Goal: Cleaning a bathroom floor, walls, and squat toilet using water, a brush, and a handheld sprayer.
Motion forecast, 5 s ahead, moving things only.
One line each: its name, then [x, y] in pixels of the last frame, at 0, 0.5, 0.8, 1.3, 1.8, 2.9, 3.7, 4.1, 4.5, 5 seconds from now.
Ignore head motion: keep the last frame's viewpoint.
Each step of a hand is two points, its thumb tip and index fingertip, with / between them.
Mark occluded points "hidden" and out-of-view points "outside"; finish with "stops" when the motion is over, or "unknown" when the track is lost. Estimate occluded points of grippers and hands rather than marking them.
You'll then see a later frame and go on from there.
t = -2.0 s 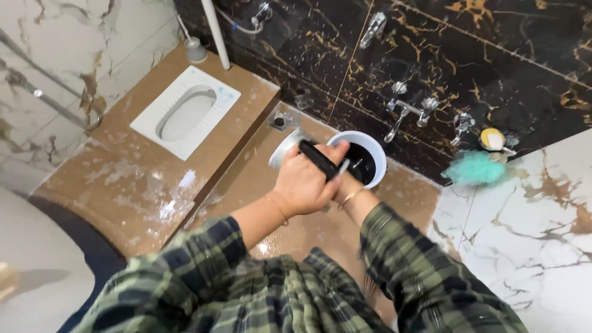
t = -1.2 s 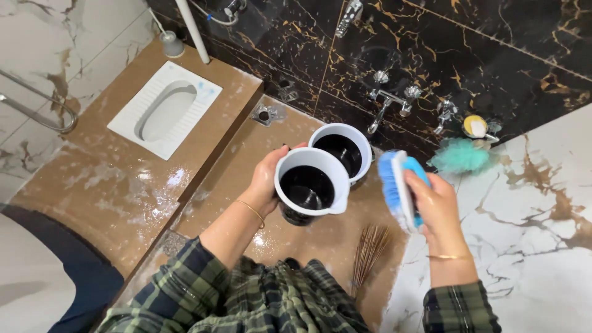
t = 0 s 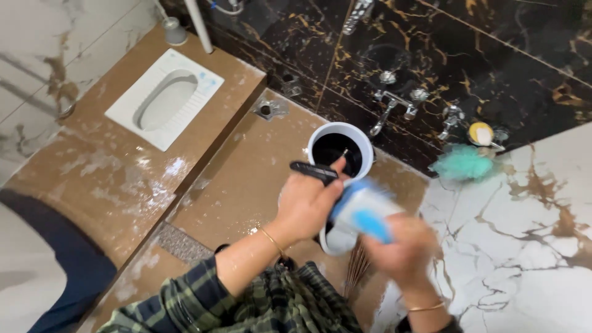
black mug with white rim: [326, 213] [333, 152] [320, 156] [325, 149] [320, 166] [323, 161] [315, 161] [318, 164] [317, 163] [320, 177]
blue and white scrub brush: [368, 213] [341, 233] [350, 209] [335, 172] [331, 177] [332, 173] [332, 170] [333, 182] stops
left hand: [338, 186]/[344, 161] [349, 196]/[366, 170] [319, 159]/[310, 167] [320, 164]/[331, 163] [312, 174]/[307, 176] [321, 149]/[320, 156] [319, 176]/[319, 172] [317, 182]/[314, 174] [325, 165]/[318, 166] [317, 184]/[315, 185]
right hand: [369, 228]/[383, 228] [346, 194]/[340, 183] [353, 204]/[351, 210] [331, 171]/[328, 174] [330, 178]/[329, 179] [333, 174]/[333, 175] [334, 174]/[332, 176] [335, 185]/[332, 186] stops

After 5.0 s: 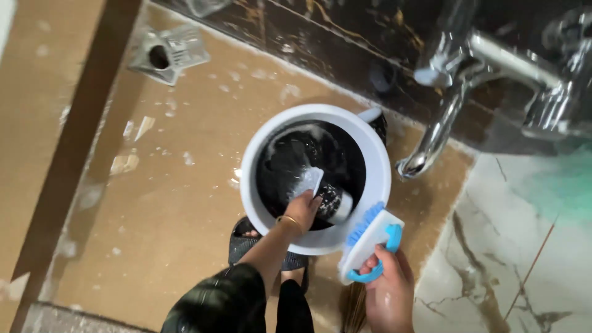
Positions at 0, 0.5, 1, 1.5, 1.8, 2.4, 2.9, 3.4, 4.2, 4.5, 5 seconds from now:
black mug with white rim: [324, 196] outside outside hidden outside outside outside outside hidden hidden hidden
blue and white scrub brush: [371, 243] [309, 312] outside outside outside outside outside outside outside [398, 327] [454, 248]
left hand: [319, 200]/[314, 200] outside outside outside outside outside outside outside [227, 305]/[233, 317] [318, 260]/[321, 263] [373, 173]/[356, 156]
right hand: [381, 249]/[378, 245] [306, 309]/[305, 302] outside outside outside outside outside outside outside [402, 327]/[398, 331] [456, 249]/[454, 248]

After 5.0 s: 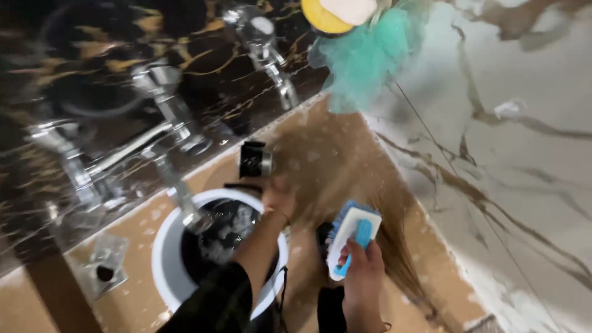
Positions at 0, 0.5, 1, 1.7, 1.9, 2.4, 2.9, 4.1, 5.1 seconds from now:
black mug with white rim: [254, 161] [247, 166] [336, 209] [278, 238] [268, 256] outside hidden hidden hidden
blue and white scrub brush: [352, 239] [376, 200] [455, 172] [344, 104] [359, 126] hidden hidden hidden hidden
left hand: [297, 186]/[278, 176] [280, 168]/[265, 155] [314, 197]/[309, 212] [261, 236]/[268, 232] [254, 248]/[260, 242] outside unknown
right hand: [354, 238]/[353, 239] [375, 206]/[373, 208] [454, 194]/[445, 193] [331, 83]/[334, 88] [347, 110]/[352, 119] unknown

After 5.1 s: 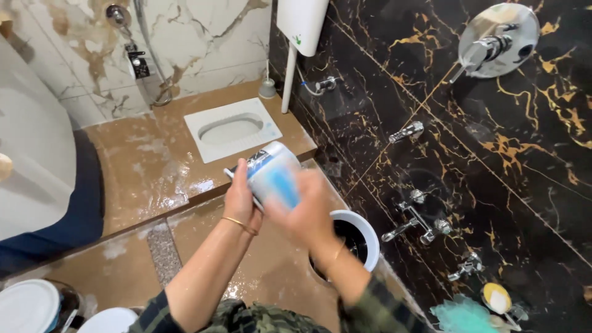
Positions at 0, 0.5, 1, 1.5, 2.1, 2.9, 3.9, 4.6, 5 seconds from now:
black mug with white rim: [263, 168] [259, 168] [258, 175] [269, 178] [269, 192] [262, 205] [260, 212] [254, 210] [265, 216]
blue and white scrub brush: [276, 180] [271, 180] [279, 191] [277, 198] [290, 194] [286, 213] [306, 202] [273, 227] [299, 206]
left hand: [245, 159]/[264, 161] [236, 158]/[258, 157] [255, 167]/[273, 168] [250, 165]/[274, 165] [246, 178]/[261, 178] [258, 202]/[272, 195] [271, 230]/[278, 223] [235, 213]/[256, 195] [243, 219]/[266, 199]
right hand: [270, 199]/[292, 164] [268, 199]/[288, 162] [274, 205]/[293, 172] [278, 213]/[295, 174] [281, 213]/[297, 175] [279, 229]/[295, 193] [306, 214]/[311, 188] [271, 242]/[284, 217] [286, 230]/[300, 208]

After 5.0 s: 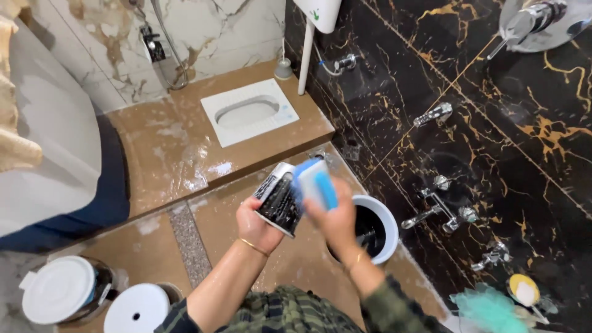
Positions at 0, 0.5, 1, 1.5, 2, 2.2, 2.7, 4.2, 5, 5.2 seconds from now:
black mug with white rim: [281, 197] [277, 190] [290, 191] [292, 192] [283, 200] [282, 211] [301, 196] [345, 231] [337, 205] [328, 223]
blue and white scrub brush: [315, 187] [296, 203] [304, 213] [339, 192] [335, 218] [359, 220] [308, 238] [359, 258] hidden hidden
left hand: [259, 199]/[282, 180] [263, 185]/[285, 185] [275, 187]/[291, 185] [268, 178]/[278, 181] [256, 182]/[264, 190] [270, 188]/[259, 201] [301, 190]/[298, 185] [371, 227]/[348, 220] [365, 240]/[376, 201] [347, 193]/[341, 191]
right hand: [301, 211]/[317, 189] [293, 222]/[306, 193] [294, 233]/[310, 200] [330, 210]/[345, 179] [329, 224]/[338, 202] [374, 199]/[356, 193] [312, 226]/[311, 218] [339, 226]/[329, 224] [319, 216]/[331, 199] [330, 221]/[331, 220]

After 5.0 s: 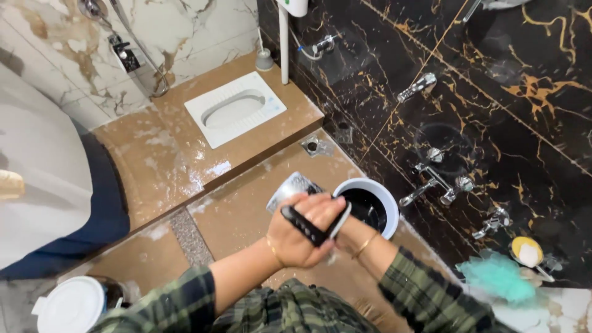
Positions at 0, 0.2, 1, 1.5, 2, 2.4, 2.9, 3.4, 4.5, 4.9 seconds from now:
black mug with white rim: [303, 203] [307, 217] [313, 235] [309, 224] [310, 230] [295, 205] [299, 224] [310, 244] [339, 249] [346, 238]
blue and white scrub brush: hidden hidden [315, 203] [325, 191] [349, 198] [367, 204] [388, 211] [401, 193] [364, 302] [410, 285]
left hand: [337, 234]/[342, 192] [320, 184]/[316, 182] [275, 202]/[300, 181] [299, 207]/[292, 174] [340, 208]/[335, 190] [338, 192]/[334, 178] [269, 185]/[292, 180] [268, 179]/[315, 198] [360, 261]/[364, 231] [353, 222]/[339, 227]
right hand: [295, 213]/[304, 194] [308, 215]/[309, 214] [313, 211]/[330, 180] [311, 209]/[328, 181] [307, 239]/[305, 222] [297, 208]/[299, 194] [390, 206]/[378, 188] [408, 190]/[397, 166] [365, 264]/[342, 271] [427, 275]/[408, 271]

